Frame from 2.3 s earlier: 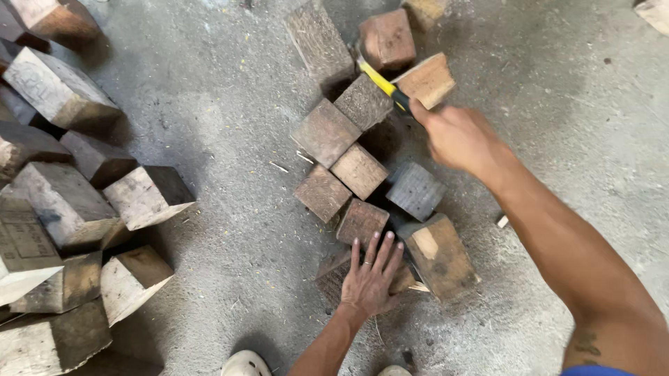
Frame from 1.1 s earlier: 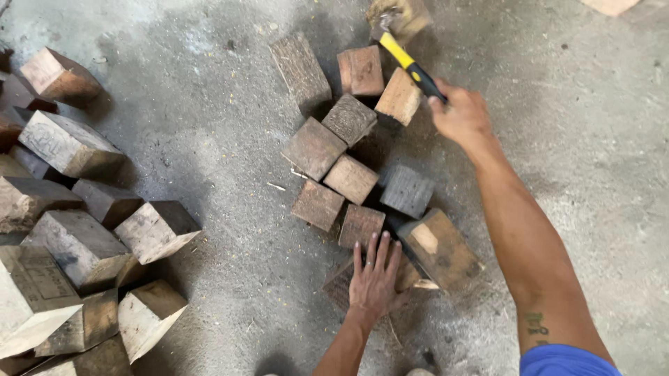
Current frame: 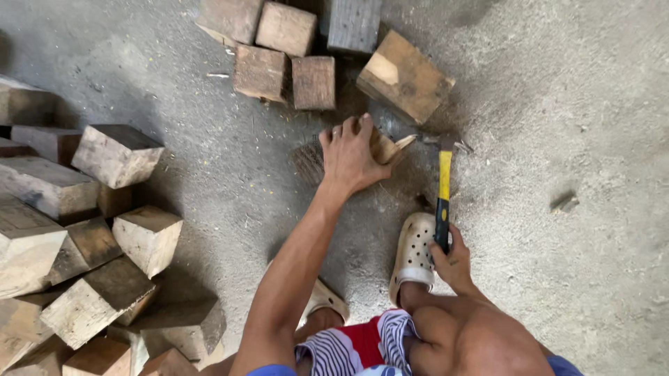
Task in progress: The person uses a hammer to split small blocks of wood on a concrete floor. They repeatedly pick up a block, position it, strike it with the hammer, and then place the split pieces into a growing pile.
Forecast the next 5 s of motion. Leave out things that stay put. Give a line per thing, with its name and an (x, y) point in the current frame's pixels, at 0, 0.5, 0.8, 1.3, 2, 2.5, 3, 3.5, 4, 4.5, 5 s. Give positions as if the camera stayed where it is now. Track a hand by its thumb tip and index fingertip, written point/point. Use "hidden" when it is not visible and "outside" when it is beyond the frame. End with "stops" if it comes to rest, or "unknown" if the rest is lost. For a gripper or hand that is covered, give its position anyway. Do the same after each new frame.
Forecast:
claw hammer with yellow and black handle: (444, 183) (446, 190) (446, 187) (452, 184) (447, 184) (446, 184) (442, 186) (439, 178) (453, 174) (453, 178) (487, 122)
brown wood block with dark nail stains: (374, 149) (379, 155) (402, 145) (370, 104) (385, 117) (383, 123) (405, 104) (412, 85) (370, 51) (423, 61) (433, 62)
left hand: (387, 171)/(366, 115) (372, 188)/(372, 123) (390, 163)/(368, 120) (336, 111)/(351, 117) (390, 157)/(344, 109) (386, 166)/(385, 125) (407, 156)/(362, 101) (426, 125)/(367, 73) (336, 68)/(360, 55) (433, 100)/(384, 45) (449, 109)/(399, 45)
right hand: (432, 243)/(445, 224) (433, 249)/(446, 232) (432, 247)/(445, 229) (435, 245)/(448, 228) (433, 243)/(444, 226) (432, 224)/(434, 217) (428, 218)/(430, 221) (436, 200)/(428, 203) (447, 197)/(446, 192) (451, 193)/(445, 191) (494, 149)/(496, 124)

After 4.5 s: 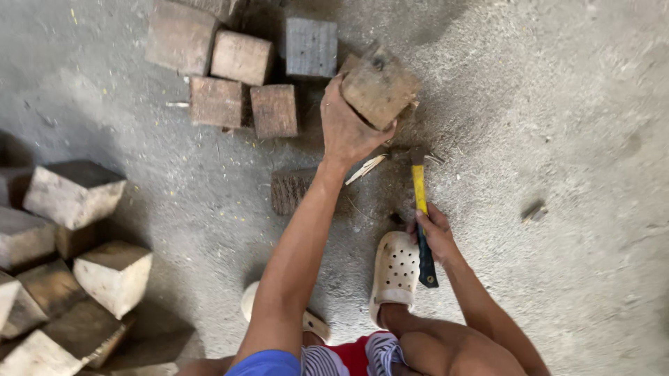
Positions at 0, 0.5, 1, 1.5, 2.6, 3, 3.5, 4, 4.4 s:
claw hammer with yellow and black handle: (420, 196) (440, 153) (390, 187) (475, 153) (513, 164) (459, 146) (472, 144) (472, 152) (476, 162)
brown wood block with dark nail stains: (378, 89) (392, 88) (393, 84) (389, 89) (359, 134) (356, 127) (371, 94) (370, 134) (351, 123)
left hand: (393, 124)/(340, 71) (409, 133)/(356, 71) (406, 132)/(355, 76) (403, 131)/(354, 68) (361, 158)/(363, 92) (361, 159)/(359, 93) (386, 131)/(333, 78) (378, 168)/(336, 113) (369, 152)/(313, 115)
right hand: (418, 212)/(413, 210) (448, 179)/(449, 156) (416, 181)/(401, 166) (464, 185)/(458, 161) (478, 184)/(483, 169) (446, 169)/(445, 155) (465, 172)/(459, 155) (462, 178)/(458, 160) (463, 185)/(461, 167)

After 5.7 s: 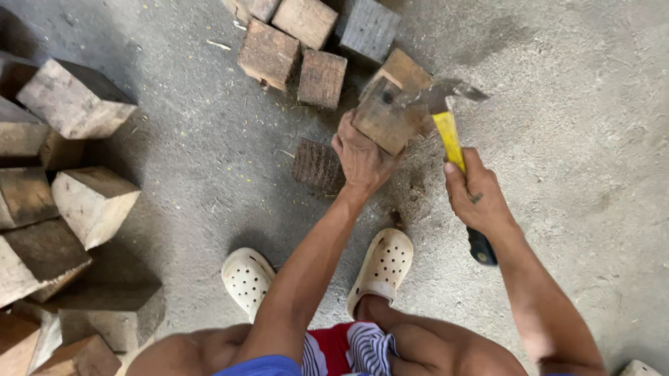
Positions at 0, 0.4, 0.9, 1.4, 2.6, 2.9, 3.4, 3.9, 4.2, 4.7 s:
claw hammer with yellow and black handle: (450, 141) (565, 149) (599, 191) (555, 147) (448, 142) (524, 169) (505, 145) (476, 157) (487, 159) (457, 145)
brown wood block with dark nail stains: (389, 115) (390, 116) (389, 115) (388, 117) (397, 126) (394, 114) (396, 109) (377, 127) (404, 112) (408, 112)
left hand: (408, 150)/(354, 110) (403, 151)/(356, 110) (401, 148)/(349, 109) (400, 152)/(350, 110) (392, 158)/(362, 122) (404, 148)/(355, 102) (402, 151)/(359, 95) (380, 153)/(373, 95) (404, 136)/(411, 75) (406, 139)/(408, 72)
right hand: (451, 168)/(453, 168) (505, 171)/(494, 164) (554, 184)/(546, 163) (517, 172)/(508, 158) (437, 143)/(447, 135) (483, 169)/(490, 158) (479, 166)/(480, 158) (463, 183)/(467, 167) (475, 182)/(478, 164) (453, 167)/(454, 161)

